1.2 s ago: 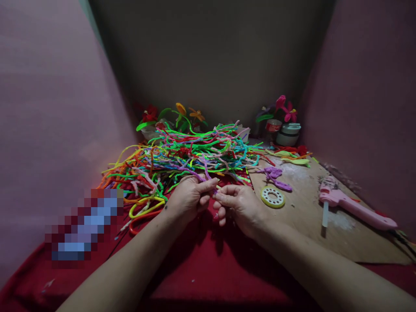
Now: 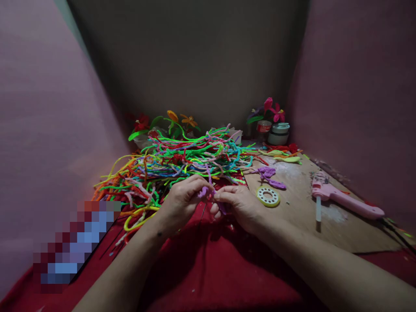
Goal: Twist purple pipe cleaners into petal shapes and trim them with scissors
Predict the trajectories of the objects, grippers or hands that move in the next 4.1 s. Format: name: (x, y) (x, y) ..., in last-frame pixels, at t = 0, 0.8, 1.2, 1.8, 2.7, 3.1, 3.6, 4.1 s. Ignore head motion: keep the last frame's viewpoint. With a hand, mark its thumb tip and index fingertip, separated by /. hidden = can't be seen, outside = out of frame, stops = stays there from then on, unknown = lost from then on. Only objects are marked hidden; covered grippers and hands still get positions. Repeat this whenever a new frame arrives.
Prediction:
purple pipe cleaner: (209, 192) (206, 208) (206, 199) (205, 191) (212, 206) (215, 209) (213, 210) (219, 211)
left hand: (211, 193)/(215, 195) (209, 206)/(206, 212) (210, 199)/(213, 197) (207, 189)/(203, 197) (211, 196)/(206, 205) (212, 197)/(211, 205) (214, 195)/(211, 202) (217, 193)/(217, 198)
right hand: (215, 199)/(215, 203) (215, 215)/(214, 222) (215, 200)/(217, 212) (212, 198)/(213, 209) (214, 200)/(213, 213) (212, 210)/(217, 219) (209, 207)/(211, 210) (211, 206)/(213, 215)

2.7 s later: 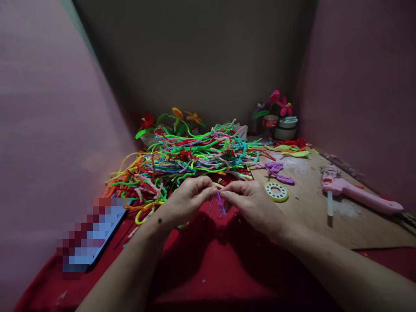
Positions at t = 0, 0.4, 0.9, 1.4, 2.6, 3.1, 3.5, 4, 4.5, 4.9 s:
purple pipe cleaner: (220, 199) (222, 203) (220, 203) (226, 205) (225, 186) (230, 176) (225, 180) (226, 179) (221, 184) (220, 184)
left hand: (218, 190)/(213, 199) (219, 191)/(218, 198) (221, 189)/(219, 196) (224, 187)/(224, 192) (216, 180)/(220, 173) (222, 193)/(233, 193) (220, 185)/(223, 176) (222, 192)/(230, 194) (215, 195)/(216, 198) (214, 199)/(221, 197)
right hand: (222, 194)/(221, 206) (220, 203)/(225, 212) (217, 200)/(219, 204) (218, 200)/(220, 208) (220, 184)/(223, 187) (226, 182)/(227, 182) (224, 187)/(224, 187) (226, 190)/(224, 186) (223, 195)/(225, 193) (220, 194)/(221, 193)

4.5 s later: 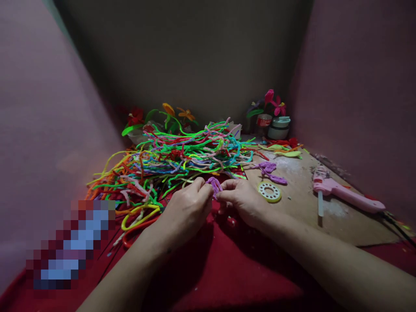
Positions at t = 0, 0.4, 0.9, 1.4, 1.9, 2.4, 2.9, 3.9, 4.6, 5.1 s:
purple pipe cleaner: (214, 186) (214, 186) (218, 185) (220, 185) (221, 184) (225, 193) (220, 182) (216, 181) (216, 182) (220, 184)
left hand: (209, 198)/(210, 201) (207, 202)/(215, 199) (215, 191)/(210, 186) (221, 194)/(216, 197) (224, 200)/(218, 196) (225, 197)/(222, 201) (218, 189)/(216, 194) (217, 191)/(215, 191) (219, 193)/(217, 191) (219, 192)/(221, 189)
right hand: (216, 198)/(219, 196) (214, 197)/(215, 196) (215, 192)/(219, 191) (218, 195)/(221, 196) (218, 186)/(224, 193) (222, 181)/(224, 186) (222, 179)/(219, 186) (216, 193)/(220, 193) (221, 187)/(221, 190) (220, 191)/(225, 195)

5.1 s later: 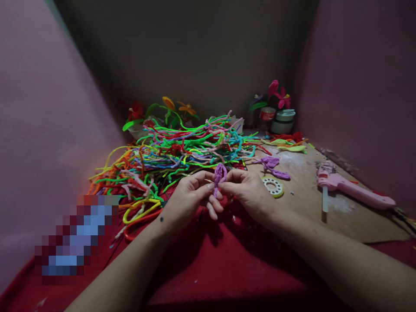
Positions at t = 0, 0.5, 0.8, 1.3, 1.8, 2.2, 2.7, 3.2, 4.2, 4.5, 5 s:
purple pipe cleaner: (220, 178) (221, 181) (220, 184) (217, 184) (219, 181) (220, 179) (218, 179) (211, 178) (213, 189) (214, 187) (213, 183)
left hand: (219, 186)/(221, 183) (223, 192)/(222, 194) (218, 194)/(216, 197) (218, 191)/(219, 194) (218, 188)/(218, 192) (215, 189)/(217, 192) (215, 190)/(215, 192) (217, 181)/(218, 187) (214, 185)/(216, 185) (212, 181)/(214, 185) (215, 183)/(218, 183)
right hand: (220, 186)/(225, 189) (219, 181)/(220, 184) (217, 182)/(218, 189) (216, 183)/(219, 186) (217, 187)/(219, 180) (223, 190)/(222, 192) (223, 188)/(223, 192) (220, 187)/(220, 193) (215, 199)/(215, 209) (213, 195)/(215, 206) (214, 198)/(220, 206)

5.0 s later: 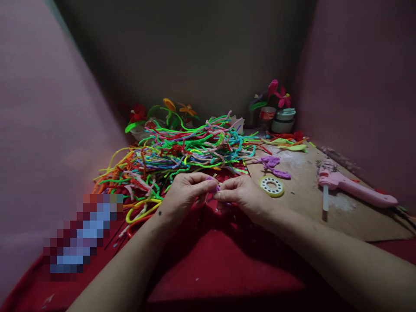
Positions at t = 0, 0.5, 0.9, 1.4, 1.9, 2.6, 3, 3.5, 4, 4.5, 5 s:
purple pipe cleaner: (213, 183) (215, 188) (219, 176) (213, 181) (210, 181) (215, 178) (224, 171) (229, 170) (222, 175) (222, 182) (222, 179)
left hand: (216, 182)/(218, 183) (218, 190)/(220, 193) (218, 190)/(218, 194) (219, 184)/(219, 190) (217, 182)/(215, 192) (202, 169)/(206, 175) (227, 191)/(225, 194) (232, 199)/(226, 211) (220, 182)/(219, 187) (218, 187)/(217, 192) (214, 179)/(216, 186)
right hand: (214, 198)/(220, 205) (211, 202)/(220, 208) (215, 184)/(222, 194) (214, 193)/(218, 200) (213, 193)/(217, 203) (214, 184)/(216, 191) (222, 177)/(220, 182) (225, 174)/(225, 178) (220, 180)/(222, 188) (220, 190)/(226, 195) (219, 184)/(219, 187)

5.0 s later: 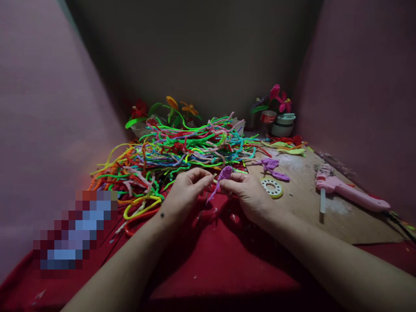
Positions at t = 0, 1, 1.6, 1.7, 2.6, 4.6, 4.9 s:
purple pipe cleaner: (223, 178) (228, 170) (228, 174) (229, 174) (265, 154) (263, 161) (263, 161)
left hand: (215, 177)/(216, 184) (208, 175)/(213, 175) (218, 183)/(219, 195) (219, 184)/(221, 198) (258, 153)/(250, 162) (193, 142)/(199, 141) (193, 146)/(200, 144)
right hand: (220, 183)/(219, 186) (226, 176)/(231, 182) (223, 183)/(223, 187) (223, 181)/(225, 188) (210, 211)/(226, 225) unknown

